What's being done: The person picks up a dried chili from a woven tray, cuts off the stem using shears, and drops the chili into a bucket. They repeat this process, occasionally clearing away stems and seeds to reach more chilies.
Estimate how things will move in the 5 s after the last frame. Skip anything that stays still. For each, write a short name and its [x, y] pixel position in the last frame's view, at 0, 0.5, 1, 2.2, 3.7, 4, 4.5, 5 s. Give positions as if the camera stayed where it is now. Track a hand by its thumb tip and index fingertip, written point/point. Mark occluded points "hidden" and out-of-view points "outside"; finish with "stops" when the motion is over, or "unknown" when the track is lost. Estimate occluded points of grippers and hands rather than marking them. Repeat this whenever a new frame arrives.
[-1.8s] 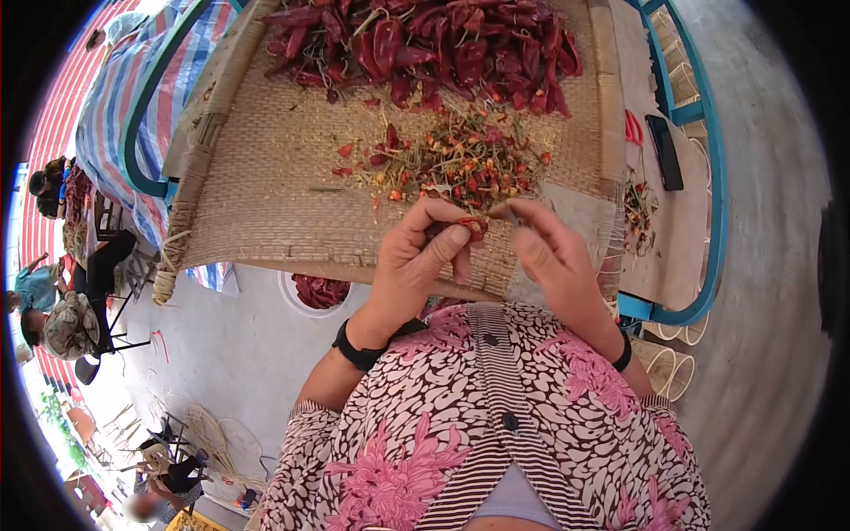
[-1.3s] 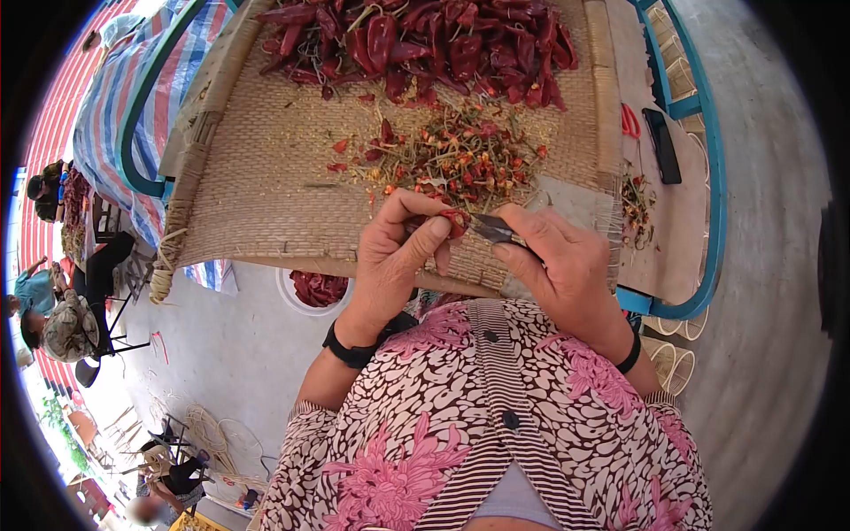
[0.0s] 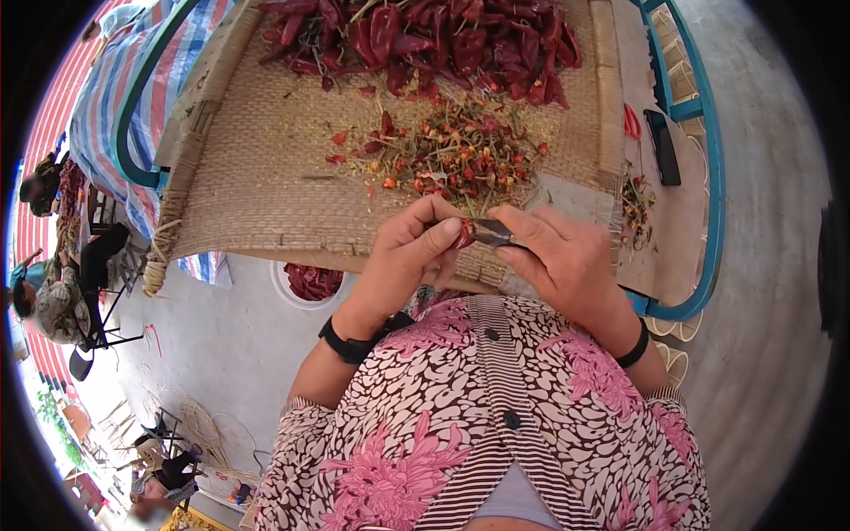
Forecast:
small blue-handled shears: [494, 234] [498, 233] [496, 243] [524, 206] [531, 207] [542, 207] [550, 202] [528, 208]
dried red chili: [458, 235] [467, 229] [464, 239] [415, 261] hidden hidden hidden hidden
small red chili piece: [385, 123] [385, 123] [385, 123] [385, 123] hidden hidden hidden [342, 161]
left hand: [449, 219]/[460, 228] [467, 237]/[475, 215] [467, 247]/[475, 243] [418, 272]/[429, 262] [370, 132]/[386, 120] [361, 126]/[354, 112] [369, 148]/[372, 131] [383, 178]/[381, 147]
right hand: [506, 256]/[503, 211] [506, 252]/[508, 210] [504, 262]/[501, 226] [533, 195]/[517, 205] [526, 209]/[507, 209] [537, 209]/[518, 207] [544, 211]/[530, 209] [512, 227]/[498, 222]

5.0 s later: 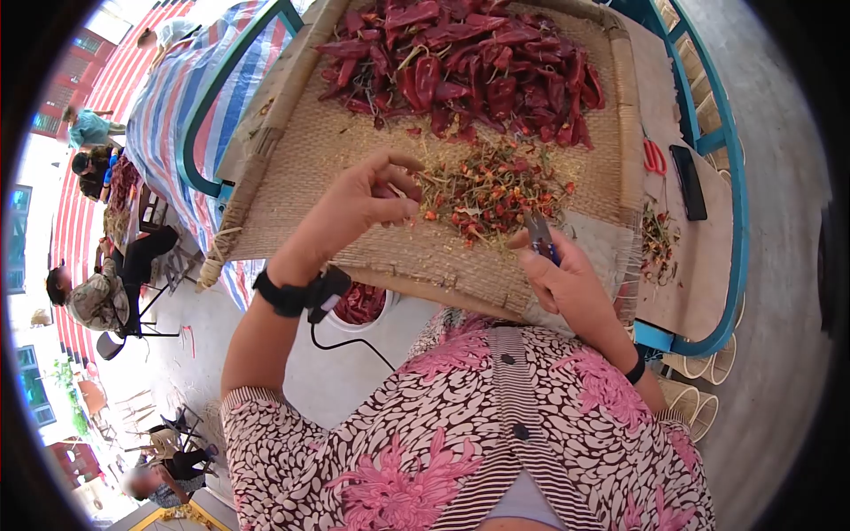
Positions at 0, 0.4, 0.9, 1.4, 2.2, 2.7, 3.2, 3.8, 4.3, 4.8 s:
small blue-handled shears: [541, 236] [523, 241] [514, 234] [521, 230] [501, 248] [512, 247] [513, 244] [502, 244] [538, 233] [570, 210]
small red chili piece: [388, 191] [421, 231] hidden hidden hidden hidden hidden hidden hidden hidden
red chili scrap with stem: hidden hidden hidden hidden [457, 231] [467, 232] [482, 234] [484, 233] [484, 238] [472, 260]
left hand: [420, 207]/[420, 182] [407, 216]/[424, 205] [418, 228]/[417, 215] [452, 199]/[462, 186] [440, 223]/[441, 218] [452, 223]/[465, 222] [472, 223]/[479, 225] [479, 225]/[476, 224] [480, 239]/[473, 242] [467, 245]/[477, 239]
right hand: [525, 252]/[516, 249] [504, 258]/[495, 252] [495, 247]/[488, 244] [503, 246]/[495, 241] [494, 270]/[500, 235] [506, 264]/[515, 226] [510, 259]/[513, 228] [512, 256]/[499, 244] [507, 240]/[510, 231] [543, 207]/[548, 196]

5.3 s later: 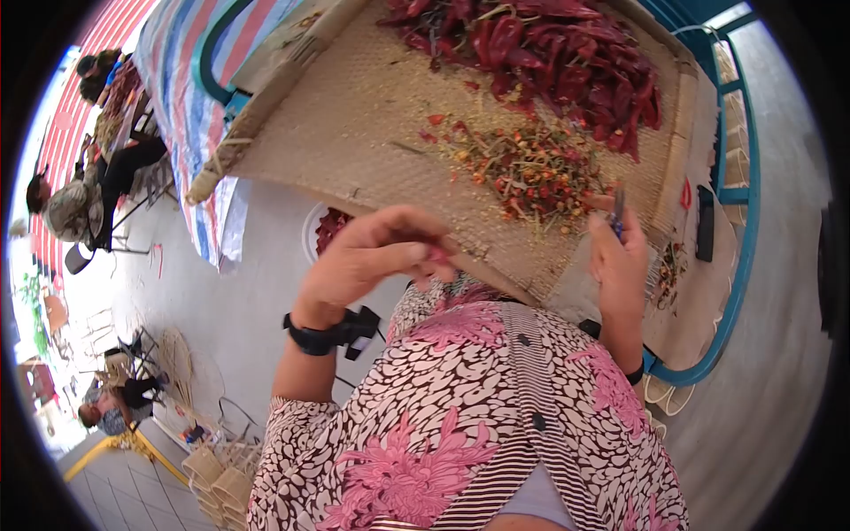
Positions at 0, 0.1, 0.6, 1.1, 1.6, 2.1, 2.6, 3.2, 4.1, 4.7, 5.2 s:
small blue-handled shears: [618, 212] [619, 213] [603, 222] [601, 240] [615, 260] [578, 257] [603, 216] [632, 232] [637, 247] [627, 239] [617, 232]
red chili scrap with stem: [436, 254] [365, 258] hidden hidden hidden hidden hidden hidden hidden hidden hidden
dried red chili: hidden hidden hidden [527, 85] [527, 85] [516, 120] [606, 155] [650, 217] [678, 227] [687, 262] [645, 237]
left hand: [419, 251]/[441, 227] [355, 256]/[370, 235] [361, 267]/[364, 254] [495, 137]/[501, 113] [486, 138]/[487, 127] [500, 126]/[493, 109] [566, 166]/[563, 138] [583, 200]/[593, 187] [606, 199]/[611, 196] [618, 207]/[613, 205] [597, 196]/[596, 192]
right hand: [594, 214]/[594, 201] [596, 217]/[594, 203] [580, 221]/[580, 207] [580, 230]/[578, 218] [598, 249]/[596, 236] [559, 253]/[563, 239] [602, 225]/[598, 204] [634, 252]/[627, 218] [645, 227]/[623, 236] [639, 241]/[610, 234] [625, 222]/[613, 236]

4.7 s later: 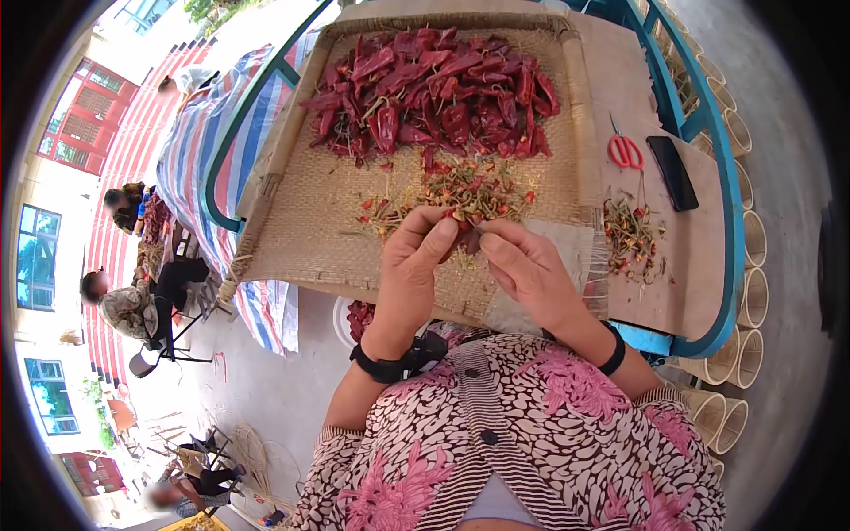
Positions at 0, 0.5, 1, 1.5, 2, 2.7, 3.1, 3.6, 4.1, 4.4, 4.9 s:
small blue-handled shears: [491, 239] [474, 238] [501, 236] [500, 246] [507, 245] [459, 233] [461, 231] [482, 217] [498, 234] [468, 239] [471, 229]
dried red chili: [458, 238] [427, 237] [380, 211] hidden hidden hidden hidden hidden hidden hidden hidden
bunch of dried red chilies: hidden hidden hidden hidden [394, 136] [400, 228] [415, 235] [424, 246] [419, 240] [418, 246] [416, 265]
left hand: [447, 220]/[456, 219] [445, 218]/[449, 214] [404, 219]/[400, 204] [426, 109]/[406, 106] [409, 141]/[400, 135] [422, 228]/[419, 214] [427, 230]/[421, 218] [442, 241]/[435, 233] [432, 234]/[436, 224] [438, 240]/[442, 227] [423, 256]/[436, 248]
right hand: [488, 236]/[470, 243] [487, 225]/[463, 244] [506, 221]/[490, 236] [507, 221]/[499, 249] [508, 223]/[488, 217] [449, 247]/[455, 215] [455, 242]/[459, 222] [497, 203]/[468, 218] [460, 234]/[465, 216] [455, 246]/[457, 219] [454, 252]/[447, 254]

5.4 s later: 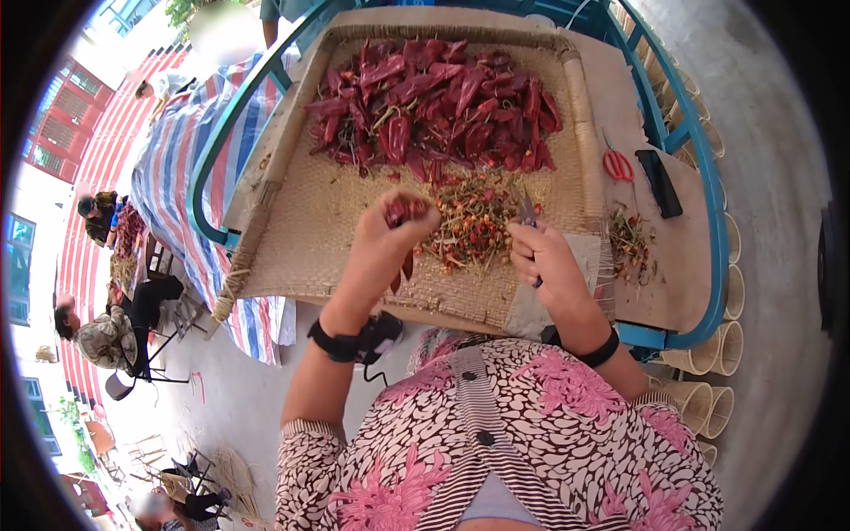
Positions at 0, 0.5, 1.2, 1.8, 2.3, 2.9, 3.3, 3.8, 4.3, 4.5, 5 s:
small blue-handled shears: [527, 218] [530, 238] [504, 231] [520, 247] [504, 251] [485, 256] [486, 257] [490, 268] [515, 222] [516, 230] [518, 248]
bunch of dried red chilies: [405, 219] [424, 227] [448, 238] [447, 255] [428, 255] [419, 258] [432, 264] [436, 264] [424, 280] [414, 271] [480, 132]
left hand: [437, 222]/[428, 216] [460, 139]/[443, 125] [441, 241]/[447, 220] [474, 260]/[471, 242] [448, 243]/[443, 231] [447, 258]/[439, 248] [459, 262]/[455, 249] [462, 260]/[455, 249] [445, 280]/[436, 270] [441, 275]/[428, 253] [485, 151]/[471, 136]
right hand: [513, 226]/[521, 235] [515, 248]/[512, 246] [486, 234]/[490, 225] [492, 244]/[495, 235] [506, 250]/[501, 234] [484, 269]/[486, 242] [483, 266]/[486, 247] [499, 251]/[491, 275] [513, 230]/[508, 228] [507, 245]/[507, 216] [518, 262]/[519, 233]

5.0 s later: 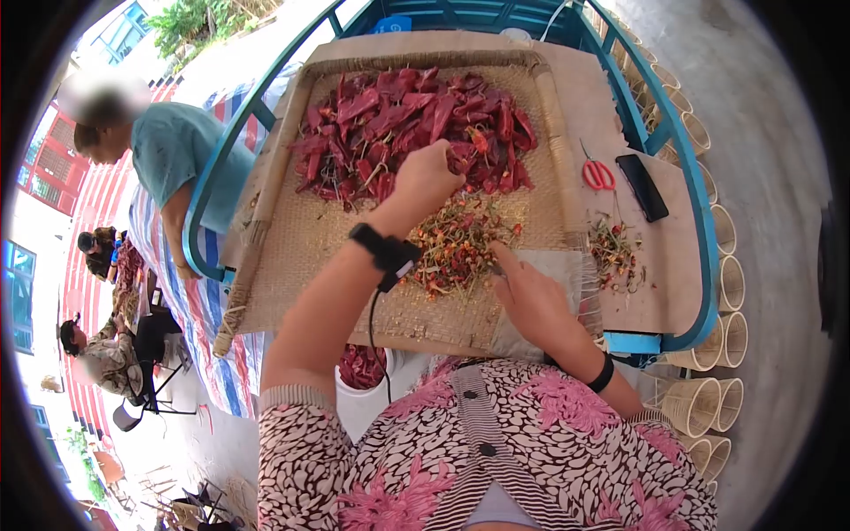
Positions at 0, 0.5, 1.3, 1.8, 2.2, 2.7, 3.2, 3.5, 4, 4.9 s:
small blue-handled shears: [498, 269] [529, 262] [489, 266] [477, 272] [482, 280] [480, 281] [473, 284] [473, 287] [484, 301] [487, 275]
bunch of dried red chilies: [456, 161] [462, 175] [425, 255] [423, 269] [433, 283] [426, 277] [430, 287] [429, 289] [436, 291] [363, 216]
left hand: [461, 179]/[447, 165] [467, 182]/[454, 163] [442, 258]/[426, 234] [435, 270]/[430, 249] [448, 281]/[444, 263] [446, 267]/[432, 252] [445, 277]/[432, 260] [438, 278]/[431, 258] [450, 278]/[448, 267] [389, 231]/[360, 208]
right hand: [498, 283]/[499, 255] [525, 271]/[527, 250] [488, 275]/[487, 257] [485, 285]/[482, 267] [478, 291]/[479, 271] [480, 293]/[476, 269] [481, 292]/[465, 282] [485, 284]/[464, 290] [477, 292]/[471, 288] [484, 285]/[490, 266]

